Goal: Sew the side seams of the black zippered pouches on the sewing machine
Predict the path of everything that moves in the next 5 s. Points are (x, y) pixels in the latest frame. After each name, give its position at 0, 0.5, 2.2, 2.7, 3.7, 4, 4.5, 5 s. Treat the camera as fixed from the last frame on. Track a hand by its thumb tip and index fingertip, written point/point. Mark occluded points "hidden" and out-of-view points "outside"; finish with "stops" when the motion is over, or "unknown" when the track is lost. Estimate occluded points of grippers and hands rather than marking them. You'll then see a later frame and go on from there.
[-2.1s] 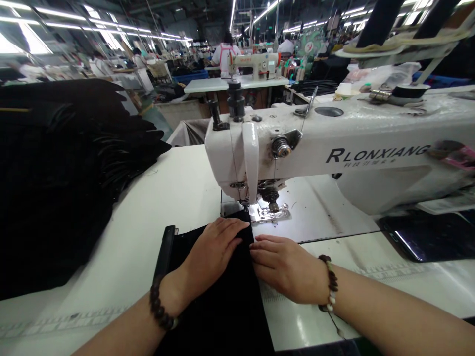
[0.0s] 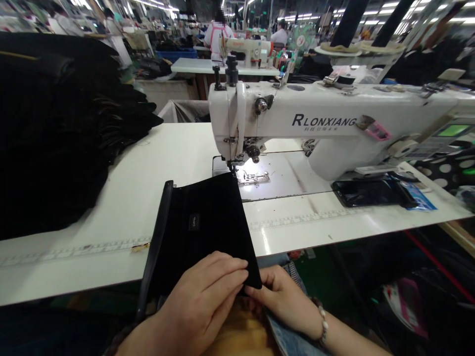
black zippered pouch: (204, 240) (203, 239) (201, 227) (201, 197) (200, 159) (200, 152) (199, 152) (177, 182)
left hand: (236, 283)/(251, 275) (240, 289)/(252, 288) (238, 275)/(247, 276) (231, 232)/(238, 239) (225, 186)/(231, 187) (226, 176)/(229, 179) (225, 175)/(230, 178) (205, 193)/(209, 187)
right hand: (240, 290)/(251, 308) (243, 301)/(255, 311) (258, 271)/(263, 294) (244, 237)/(247, 250) (236, 196)/(237, 192) (236, 196)/(239, 195) (236, 198)/(239, 195) (240, 196)/(241, 196)

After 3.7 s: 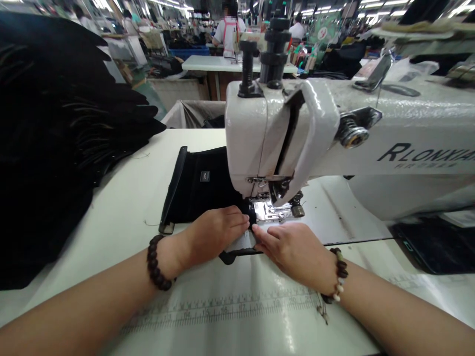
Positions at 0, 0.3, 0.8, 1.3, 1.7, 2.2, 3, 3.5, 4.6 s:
black zippered pouch: (208, 186) (208, 175) (207, 174) (175, 224) (201, 304) (194, 297) (180, 297) (182, 298) (187, 283)
left hand: (242, 228)/(249, 227) (242, 209)/(246, 213) (241, 207)/(246, 210) (213, 239)/(218, 227) (245, 254)/(252, 232) (244, 260)/(255, 237) (220, 353)/(249, 313) outside/(258, 321) (205, 346)/(236, 316)
right hand: (256, 243)/(256, 232) (256, 243)/(258, 236) (255, 244)/(258, 236) (262, 245)/(262, 240) (268, 250)/(267, 242) (262, 265)/(257, 253) (300, 341)/outside (275, 344)/(260, 332) (272, 306)/(253, 284)

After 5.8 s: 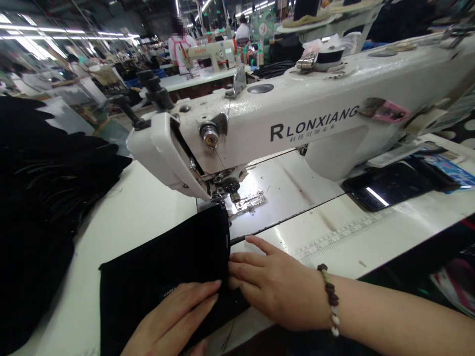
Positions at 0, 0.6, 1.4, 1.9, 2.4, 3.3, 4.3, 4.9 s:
black zippered pouch: (169, 280) (168, 281) (172, 289) (173, 276) (164, 279) (173, 269) (169, 228) (168, 229)
left hand: (195, 329)/(212, 305) (208, 310)/(223, 284) (229, 260)/(235, 239) (227, 249)/(231, 230) (224, 283)/(235, 268) (231, 289)/(239, 264) (216, 227)/(223, 222) (213, 242)/(226, 227)
right hand: (241, 293)/(232, 285) (247, 296)/(237, 281) (249, 305)/(242, 289) (248, 301)/(244, 281) (248, 286)/(242, 276) (242, 272)/(249, 283) (233, 216)/(237, 217) (239, 226)/(241, 222)

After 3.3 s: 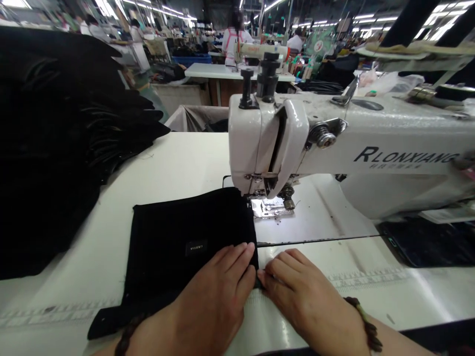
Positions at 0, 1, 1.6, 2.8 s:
black zippered pouch: (193, 251) (198, 208) (199, 210) (200, 194)
left hand: (246, 293)/(258, 270) (243, 224)/(248, 220) (237, 237)/(250, 227) (233, 214)/(245, 209)
right hand: (265, 280)/(267, 293) (264, 218)/(264, 221) (273, 231)/(272, 228) (259, 221)/(254, 211)

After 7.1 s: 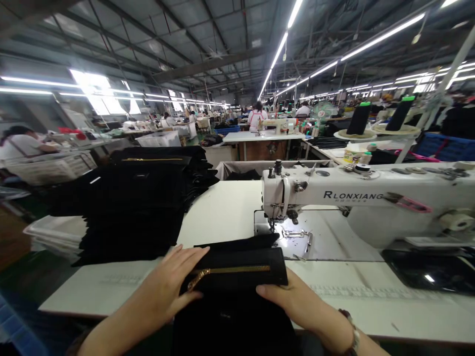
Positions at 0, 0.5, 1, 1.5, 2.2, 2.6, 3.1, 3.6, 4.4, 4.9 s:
black zippered pouch: (232, 307) (242, 294) (249, 307) (252, 292) (254, 293) (253, 292) (250, 287) (248, 283) (246, 280) (223, 278)
right hand: (257, 289)/(248, 272) (300, 293)/(293, 305) (284, 288)/(278, 284) (275, 274)/(290, 295) (278, 276)/(300, 301) (278, 273)/(300, 298) (283, 273)/(292, 283) (291, 284)/(279, 286) (290, 281)/(279, 279) (259, 270)/(260, 274)

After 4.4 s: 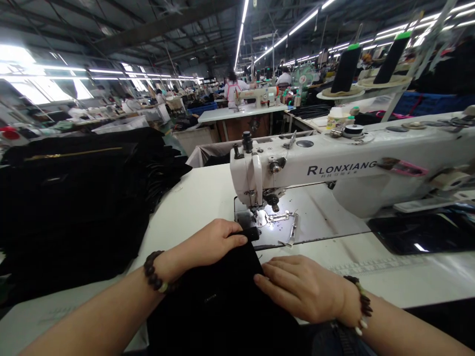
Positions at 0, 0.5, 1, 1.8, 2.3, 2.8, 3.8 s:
black zippered pouch: (215, 299) (193, 292) (228, 256) (228, 255) (226, 254) (225, 255) (217, 245)
left hand: (247, 238)/(238, 250) (224, 234)/(220, 242) (249, 209)/(252, 207) (246, 208)/(252, 208) (246, 206)/(254, 204) (246, 210)/(252, 207) (248, 223)/(254, 224)
right hand: (271, 289)/(258, 286) (238, 274)/(240, 277) (263, 235)/(262, 239) (263, 240)/(263, 245) (261, 238)/(262, 244) (263, 245)/(259, 247) (264, 240)/(261, 243)

